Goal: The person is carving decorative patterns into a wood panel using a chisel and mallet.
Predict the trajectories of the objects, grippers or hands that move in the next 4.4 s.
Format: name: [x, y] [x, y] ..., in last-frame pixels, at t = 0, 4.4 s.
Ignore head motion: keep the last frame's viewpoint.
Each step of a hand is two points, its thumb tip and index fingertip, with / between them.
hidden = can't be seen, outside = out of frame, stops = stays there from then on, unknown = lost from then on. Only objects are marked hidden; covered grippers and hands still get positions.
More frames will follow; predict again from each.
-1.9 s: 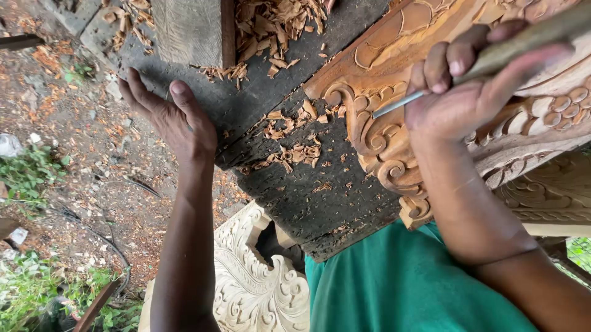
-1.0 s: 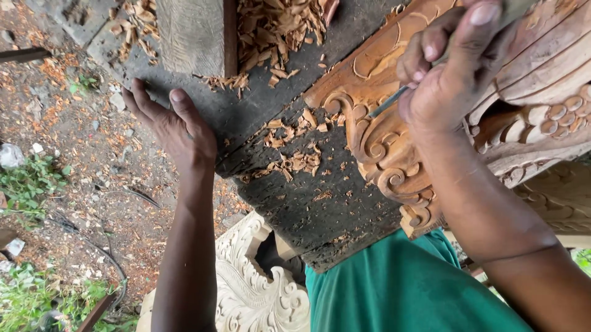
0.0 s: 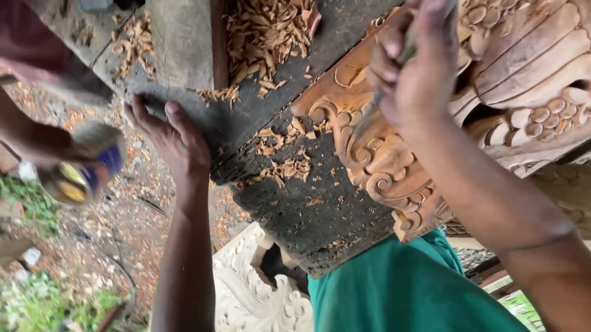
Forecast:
left hand: [169, 107]/[129, 94] [358, 63]/[357, 56]
right hand: outside/[407, 19] [330, 57]/[336, 65]

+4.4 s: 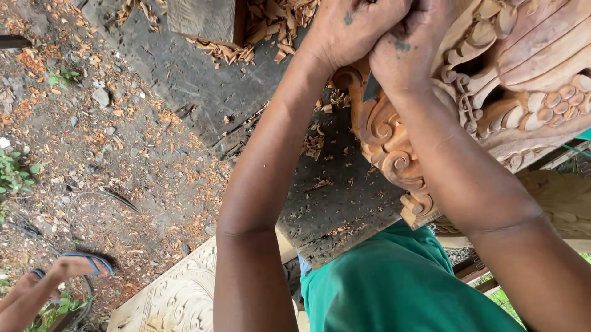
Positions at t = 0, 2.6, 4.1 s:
right hand: outside/[384, 4] outside/[390, 6] outside

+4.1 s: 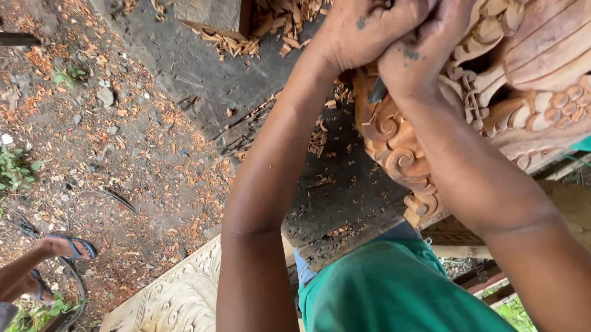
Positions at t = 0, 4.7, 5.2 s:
flat chisel with black handle: [397, 46] [386, 34] [391, 35]
left hand: [428, 4]/[422, 2] outside unknown

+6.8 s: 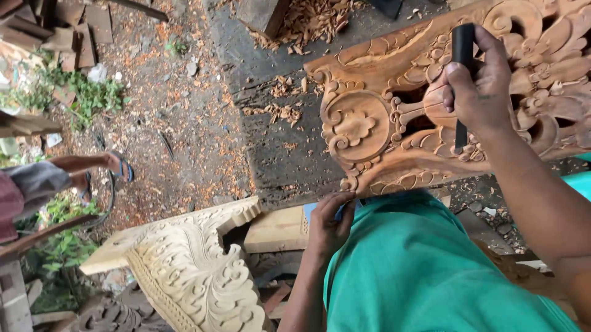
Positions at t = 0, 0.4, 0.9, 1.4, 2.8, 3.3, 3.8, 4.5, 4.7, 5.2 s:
flat chisel with black handle: [462, 83] [436, 103] [418, 133] [345, 97] [367, 112] [356, 109] [344, 106] [340, 107] [344, 103] [376, 85]
left hand: [351, 204]/[351, 194] [334, 207]/[333, 197] [292, 197]/[290, 188] [331, 162]/[310, 142] [376, 96]/[373, 101] [369, 94]/[365, 103] [362, 91]/[367, 96] [352, 88]/[359, 96] [352, 90]/[356, 99] [395, 107]/[374, 66]
right hand: [452, 66]/[471, 36] [421, 95]/[440, 57] [402, 122]/[421, 86] [344, 90]/[354, 82] [383, 140]/[385, 120] [389, 134]/[393, 109] [358, 123]/[362, 102] [355, 115]/[363, 105] [354, 106]/[359, 98] [407, 93]/[396, 76]

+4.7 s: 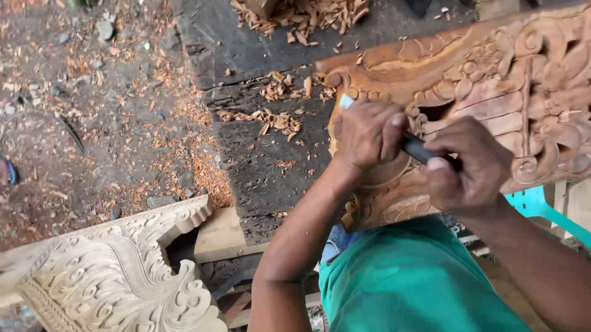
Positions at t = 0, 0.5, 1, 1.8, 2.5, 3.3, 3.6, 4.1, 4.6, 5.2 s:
flat chisel with black handle: [404, 140] [424, 114] [424, 72] [415, 57] [412, 43] [404, 30] [400, 31] [379, 48] outside [350, 7]
left hand: [407, 122]/[403, 129] [456, 150]/[434, 96] [468, 74]/[422, 65] [455, 44]/[404, 46] [443, 31]/[393, 25] [449, 22]/[368, 17] [448, 17]/[367, 20] [415, 25]/[358, 32] [415, 103]/[372, 77] outside
right hand: [441, 159]/[442, 147] [453, 126]/[439, 104] [461, 76]/[432, 57] [447, 51]/[419, 42] [448, 29]/[416, 30] [435, 9]/[404, 21] [431, 11]/[401, 22] [414, 31]/[387, 43] outside outside

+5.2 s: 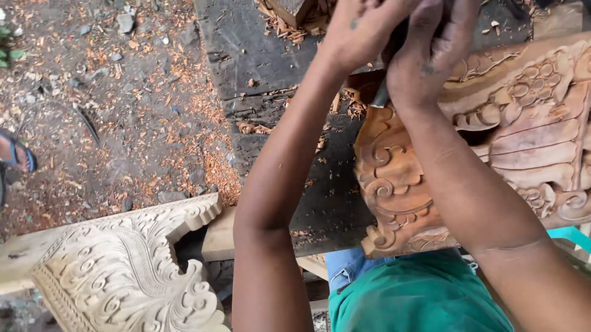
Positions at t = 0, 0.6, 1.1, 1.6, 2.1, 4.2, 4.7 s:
flat chisel with black handle: [399, 48] [392, 56] [405, 55] [412, 69] [415, 77] [374, 63] [370, 69]
left hand: outside [423, 19]/[422, 22] [439, 14]/[439, 17] [443, 48]/[451, 31] [446, 59]/[452, 40] unknown
right hand: outside [402, 3]/[400, 6] outside/[423, 3] [438, 28]/[474, 5] [437, 40]/[481, 10] [373, 20]/[375, 32] [361, 26]/[357, 30]

